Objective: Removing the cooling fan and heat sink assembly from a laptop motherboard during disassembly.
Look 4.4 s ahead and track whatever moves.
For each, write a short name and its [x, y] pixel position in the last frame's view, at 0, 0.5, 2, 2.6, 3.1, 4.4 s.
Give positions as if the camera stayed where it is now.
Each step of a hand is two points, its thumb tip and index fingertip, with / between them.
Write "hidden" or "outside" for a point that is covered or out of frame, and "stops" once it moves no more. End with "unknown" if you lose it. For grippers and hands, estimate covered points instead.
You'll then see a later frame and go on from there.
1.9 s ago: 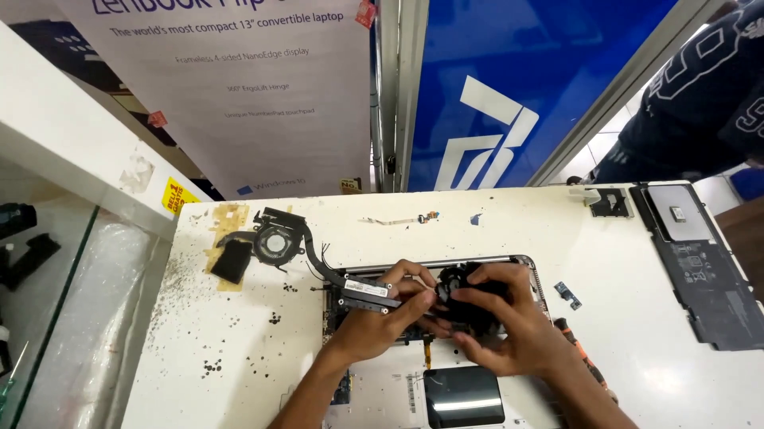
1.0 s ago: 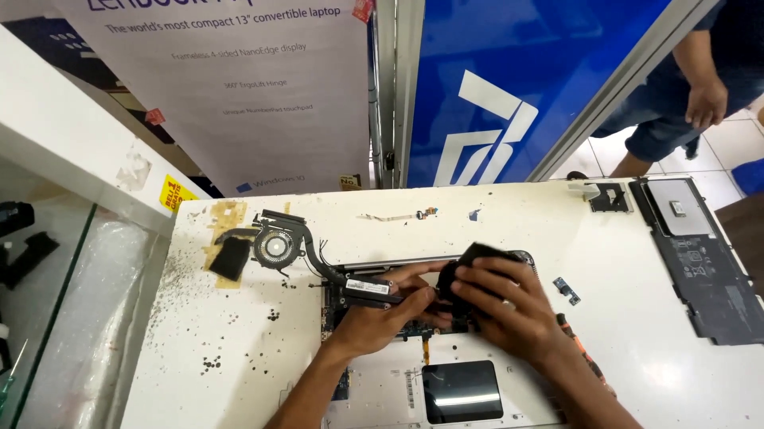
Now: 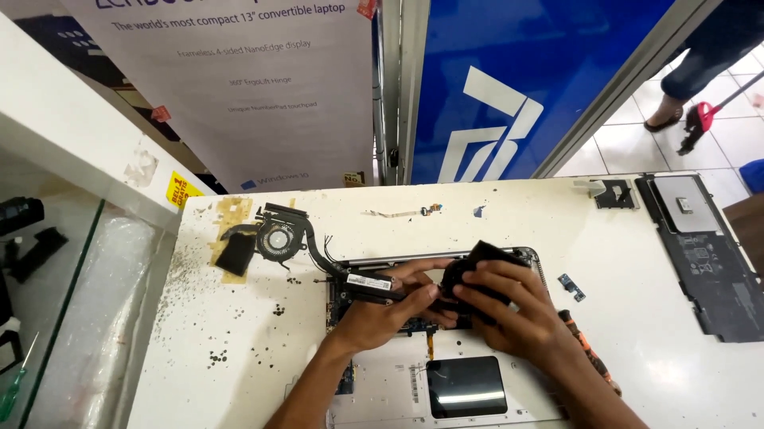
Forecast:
black rectangular sponge pad: [491, 273] [519, 250] [507, 265] [526, 249] [496, 270] [521, 255]
right hand: [470, 302]/[459, 292] [497, 266]/[488, 257] [484, 288]/[476, 283] [507, 262]/[494, 258] [473, 300]/[466, 286] [494, 269]/[484, 269]

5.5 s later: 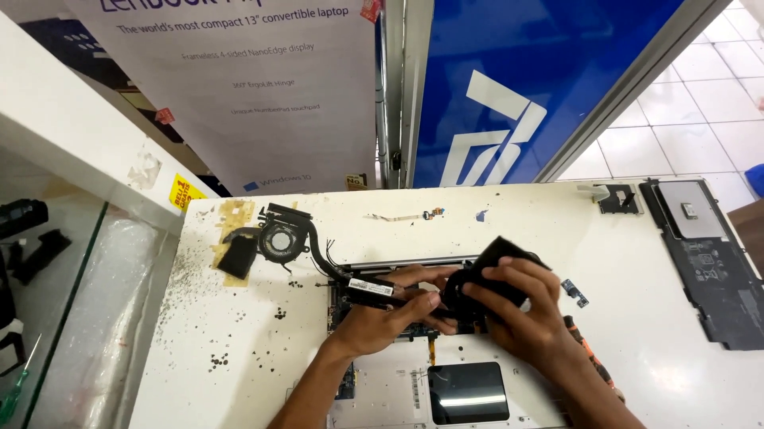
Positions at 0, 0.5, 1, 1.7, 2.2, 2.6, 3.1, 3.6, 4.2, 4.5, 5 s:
black rectangular sponge pad: [506, 267] [510, 258] [513, 261] [514, 262] [504, 261] [500, 258] [515, 251] [515, 255] [504, 256] [495, 265] [511, 252]
right hand: [485, 293]/[471, 288] [477, 284]/[474, 274] [492, 282]/[479, 281] [494, 282]/[479, 280] [483, 281]/[470, 279] [481, 275]/[465, 273] [498, 264]/[481, 261] [496, 269]/[482, 267] [490, 272]/[471, 268] [468, 297]/[463, 279] [506, 270]/[479, 261]

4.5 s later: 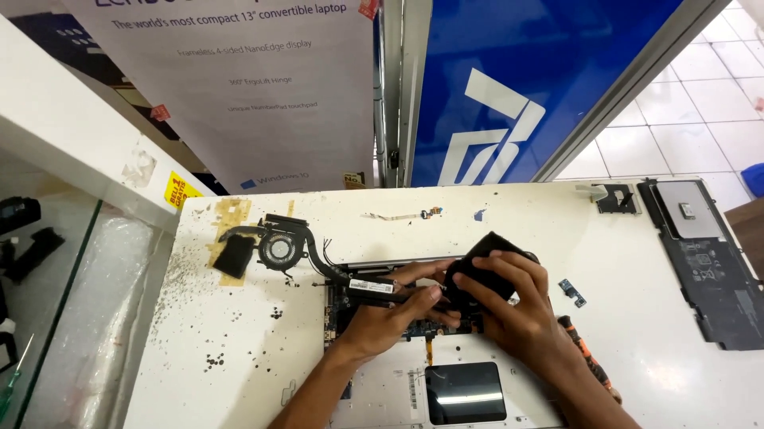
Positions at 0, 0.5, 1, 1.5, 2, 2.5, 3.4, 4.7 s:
black rectangular sponge pad: [492, 265] [508, 252] [515, 253] [487, 264] [509, 252] [504, 259] [501, 257] [483, 263]
right hand: [464, 297]/[460, 279] [503, 269]/[475, 261] [500, 266]/[481, 261] [465, 289]/[457, 279] [493, 267]/[476, 268] [494, 276]/[471, 276] [471, 281]/[468, 274] [475, 286]/[456, 279]

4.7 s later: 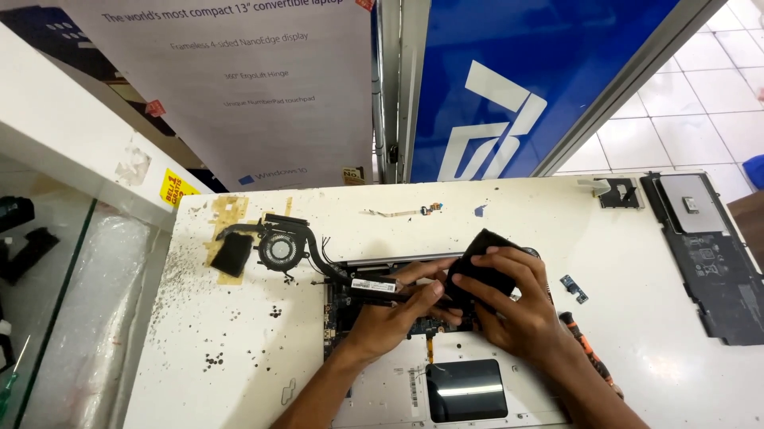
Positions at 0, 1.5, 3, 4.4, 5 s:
black rectangular sponge pad: [486, 262] [483, 266] [513, 251] [515, 250] [519, 246]
right hand: [478, 285]/[459, 279] [470, 291]/[457, 282] [489, 273]/[480, 261] [485, 275]/[476, 264] [500, 262]/[484, 255]

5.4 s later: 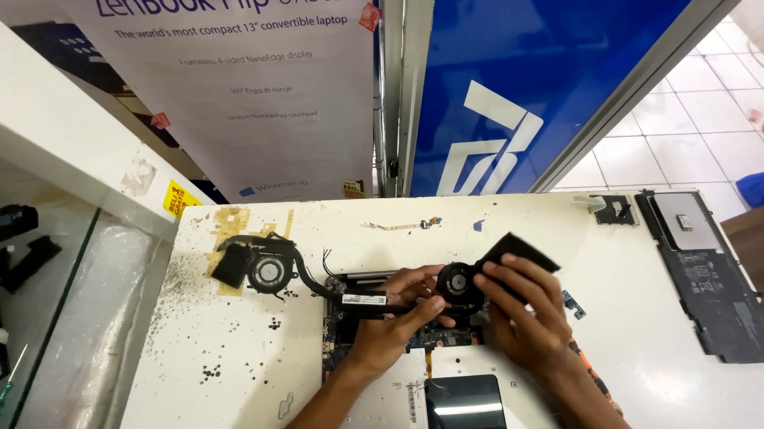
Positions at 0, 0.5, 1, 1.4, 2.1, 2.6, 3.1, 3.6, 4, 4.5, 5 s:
black rectangular sponge pad: [517, 263] [498, 266] [511, 267] [511, 273] [499, 272] [516, 261] [513, 265] [514, 276] [487, 285] [527, 253] [489, 278]
right hand: [490, 286]/[480, 279] [476, 294]/[461, 285] [486, 289]/[479, 285] [482, 298]/[469, 294] [473, 299]/[459, 292] [486, 280]/[478, 275] [490, 286]/[475, 283] [492, 302]/[482, 300] [466, 319]/[454, 312] [509, 271]/[495, 264] [473, 313]/[456, 302]

